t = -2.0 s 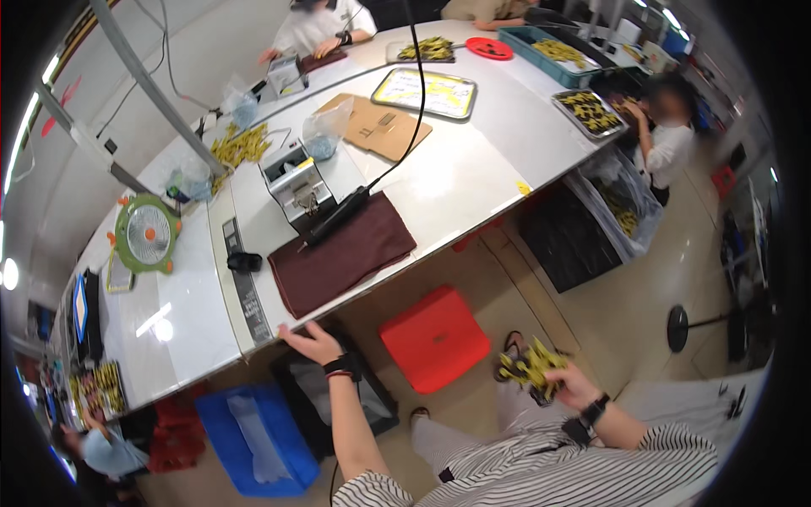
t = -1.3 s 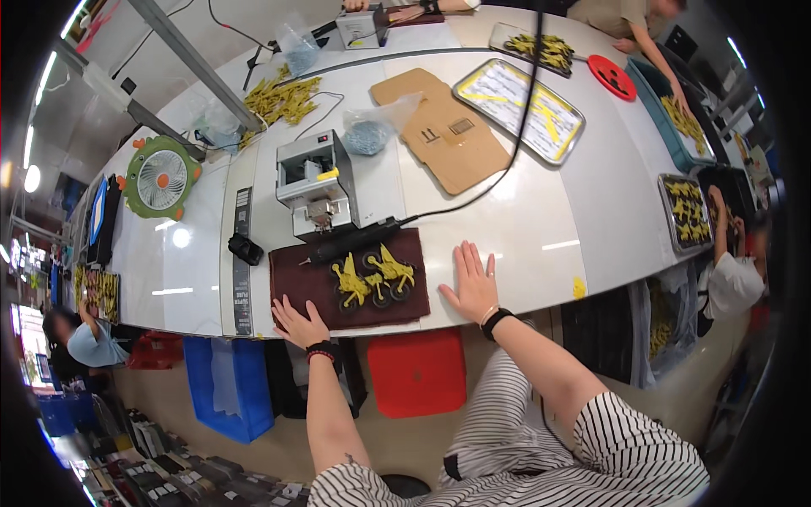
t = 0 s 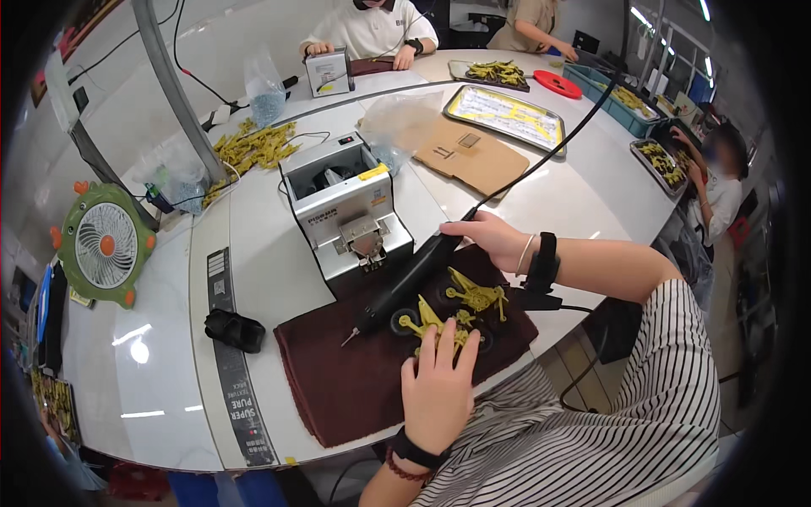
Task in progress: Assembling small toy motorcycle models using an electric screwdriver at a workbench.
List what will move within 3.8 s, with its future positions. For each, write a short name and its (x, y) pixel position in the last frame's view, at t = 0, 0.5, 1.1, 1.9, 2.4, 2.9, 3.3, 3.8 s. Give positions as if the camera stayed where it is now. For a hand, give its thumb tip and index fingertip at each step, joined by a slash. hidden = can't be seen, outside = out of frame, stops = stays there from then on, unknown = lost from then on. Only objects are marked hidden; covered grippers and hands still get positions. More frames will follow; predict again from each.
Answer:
black electric screwdriver: (412, 279) (380, 245) (588, 177) (529, 201) (551, 209) (516, 216) (519, 235) (592, 214)
yellow toy motorcycle: (478, 295) (480, 292) (484, 288) (442, 306) (442, 306) (442, 306) (442, 306) hidden
yellow toy motorcycle: (426, 328) (372, 367) stops
left hand: (461, 373)/(473, 334) (389, 416)/(394, 375) (501, 350)/(510, 296) (487, 424)/(462, 365) (420, 331)/(431, 291) (401, 320)/(407, 286) (354, 291)/(330, 263) (565, 390)/(571, 353)
right hand: (441, 228)/(451, 224) (349, 243)/(348, 201) (610, 172)/(589, 142) (550, 193)/(530, 163) (573, 189)/(557, 160) (483, 199)/(482, 204) (471, 258)/(450, 216) (428, 317)/(420, 298)

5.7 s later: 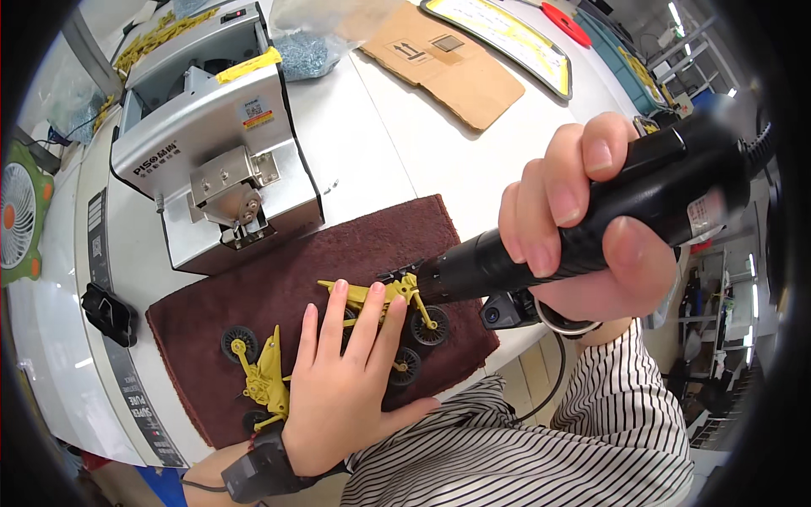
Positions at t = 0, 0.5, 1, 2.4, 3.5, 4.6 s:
black electric screwdriver: (589, 222) (545, 209) (535, 217) (472, 320) (681, 277) (636, 274)
yellow toy motorcycle: (387, 302) (381, 305) (375, 303) (386, 302) (402, 314) (412, 191)
yellow toy motorcycle: (395, 364) (395, 364) (395, 364) (395, 364) (395, 364) (366, 346)
left hand: (428, 405)/(399, 309) (423, 401)/(400, 317) (425, 402)/(399, 314) (438, 398)/(408, 331) (373, 335)/(403, 295) (364, 376)/(346, 339)
right hand: (628, 242)/(598, 137) (566, 257)/(542, 167) (493, 315)/(507, 219) (556, 371)/(564, 260) (706, 279)/(702, 233) (678, 269)/(660, 208)

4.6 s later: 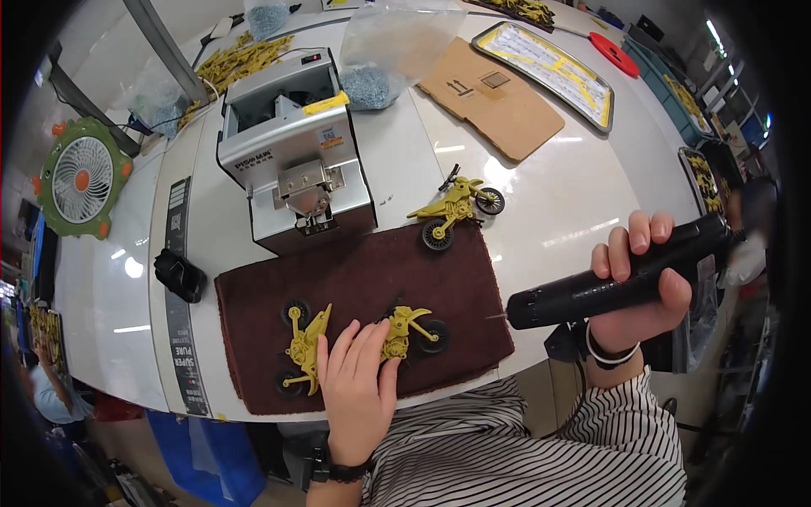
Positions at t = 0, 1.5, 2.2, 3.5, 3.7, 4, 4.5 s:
black electric screwdriver: (621, 279) (596, 316) (581, 326) (594, 336) (590, 327) (611, 330) (629, 351)
yellow toy motorcycle: (398, 332) (408, 330) (409, 330) (415, 326) (409, 326) (415, 326) hidden
left hand: (392, 361)/(383, 325) (409, 361)/(396, 330) (410, 357)/(402, 327) stops
right hand: (672, 281)/(657, 224) (416, 343)/(411, 259) (468, 419)/(479, 356) (485, 447)/(506, 393) (506, 385)/(521, 309) (561, 99)/(547, 54) (692, 351)/(710, 295)

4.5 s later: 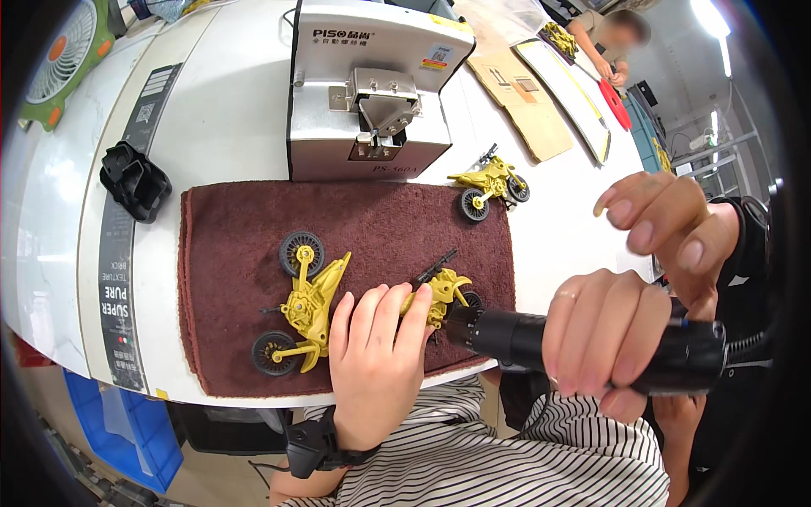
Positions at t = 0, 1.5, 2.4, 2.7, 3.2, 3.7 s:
black electric screwdriver: (589, 346) (589, 257) (719, 206) (744, 192) stops
yellow toy motorcycle: hidden (467, 287) (468, 297) (484, 324) (497, 356) (495, 350)
right hand: (692, 320)/(704, 282) (692, 288)/(680, 226) (505, 278)/(509, 238) (511, 296)/(519, 290) (505, 350)/(521, 339) (513, 355)/(526, 341)

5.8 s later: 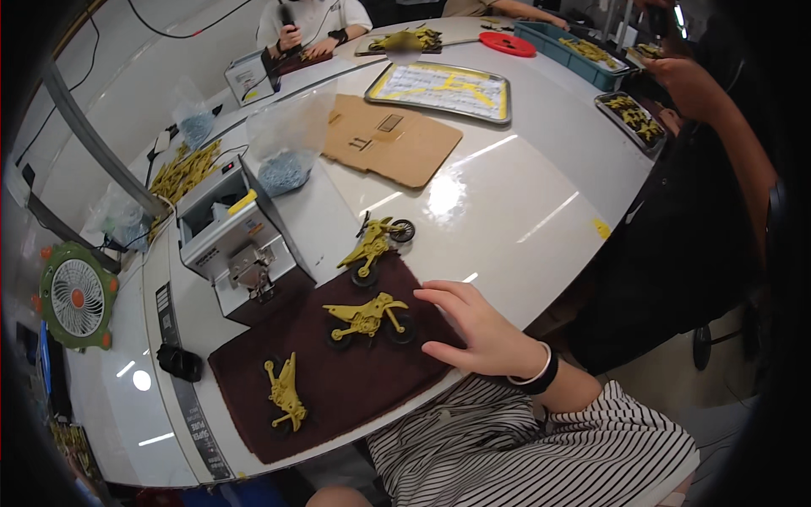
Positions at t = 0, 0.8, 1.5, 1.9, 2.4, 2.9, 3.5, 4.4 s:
yellow toy motorcycle: (369, 318) (363, 375) (382, 399) (400, 409) (411, 413) (417, 417) (393, 430) hidden
right hand: (429, 352)/(420, 295) (392, 374)/(380, 338) (414, 408)/(393, 372) (420, 405)/(394, 380) (431, 415)/(415, 399) (435, 414)/(423, 401) (418, 417)/(405, 407) (396, 410)/(385, 398)

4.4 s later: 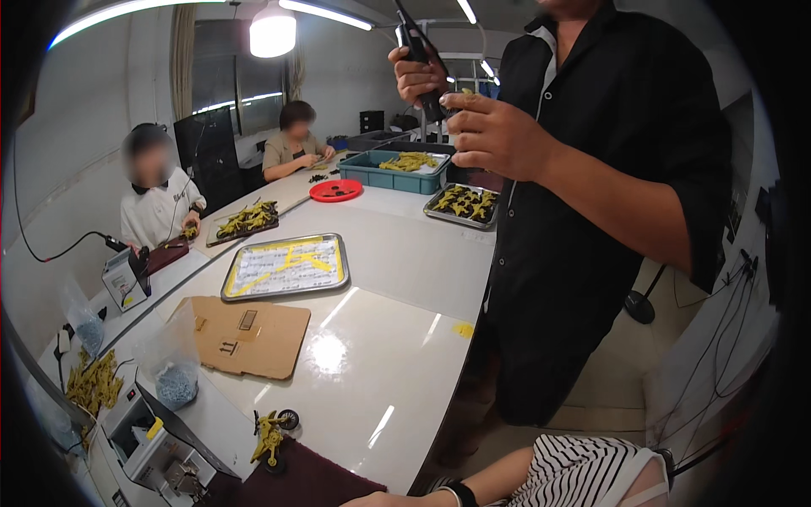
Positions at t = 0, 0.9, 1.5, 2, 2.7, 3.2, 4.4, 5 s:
black electric screwdriver: (421, 70) (421, 70) (421, 70) (421, 70) (346, 270) (382, 389) (285, 323) (188, 394)
right hand: outside outside outside (493, 308)/(468, 319) (362, 336)/(371, 303) (306, 468)/(290, 434) (124, 404)/(114, 375) (106, 459)/(114, 453)

